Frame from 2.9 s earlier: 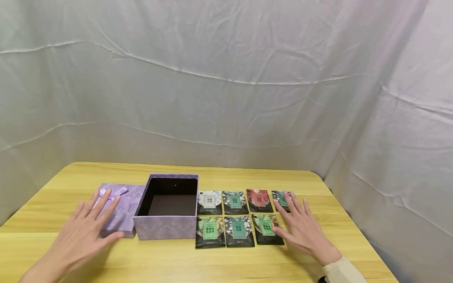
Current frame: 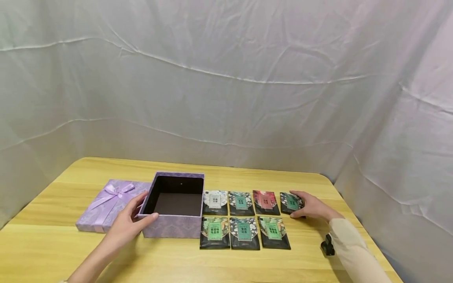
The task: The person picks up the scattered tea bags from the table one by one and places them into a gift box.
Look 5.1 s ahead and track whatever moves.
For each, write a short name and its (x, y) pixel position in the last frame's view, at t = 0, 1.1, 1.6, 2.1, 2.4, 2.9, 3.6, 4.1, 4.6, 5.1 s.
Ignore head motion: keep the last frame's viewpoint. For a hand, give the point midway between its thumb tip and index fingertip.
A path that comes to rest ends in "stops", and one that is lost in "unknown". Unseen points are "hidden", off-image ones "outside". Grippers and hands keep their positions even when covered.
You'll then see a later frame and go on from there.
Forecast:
black tea bag with teal label: (292, 203) (281, 200) (274, 200) (266, 198) (262, 197) (256, 194) (245, 192) (228, 190) (213, 190) (196, 185)
right hand: (291, 204) (279, 200) (273, 200) (265, 198) (261, 197) (255, 194) (244, 192) (228, 189) (213, 189) (197, 184)

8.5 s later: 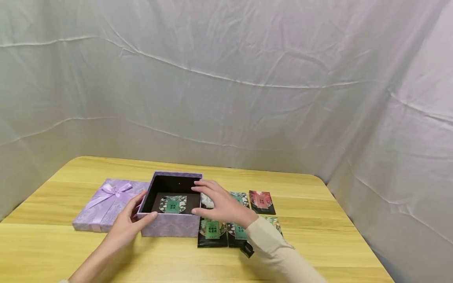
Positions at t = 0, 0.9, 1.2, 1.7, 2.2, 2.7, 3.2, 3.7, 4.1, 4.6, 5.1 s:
black tea bag with light green label: (275, 224) (275, 224) (275, 224) (275, 224) (275, 224) (273, 232) (273, 233) (274, 232) (273, 229) (267, 227) (261, 223)
right hand: (193, 198) (235, 214) (248, 219) (266, 225) (272, 229) (272, 232) (272, 233) (271, 231) (270, 229) (265, 225) (258, 223)

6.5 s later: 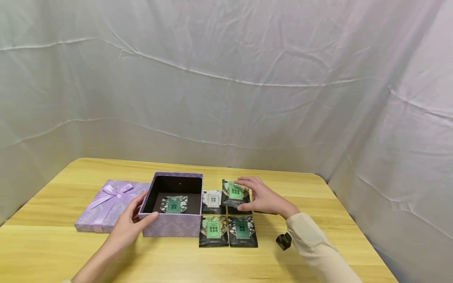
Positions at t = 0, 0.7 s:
black tea bag with light green label: (236, 193) (214, 188)
right hand: (236, 194) (216, 189)

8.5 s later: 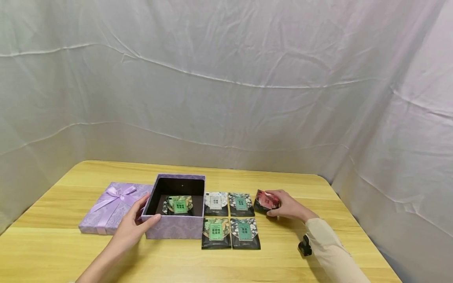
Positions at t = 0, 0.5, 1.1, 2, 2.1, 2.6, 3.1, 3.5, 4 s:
red and black tea bag: (267, 202) (264, 201) (255, 203) (237, 200) (235, 197) (224, 191) (213, 186) (202, 185) (190, 185)
right hand: (268, 202) (265, 202) (258, 204) (239, 201) (237, 199) (227, 192) (218, 187) (207, 186) (194, 185)

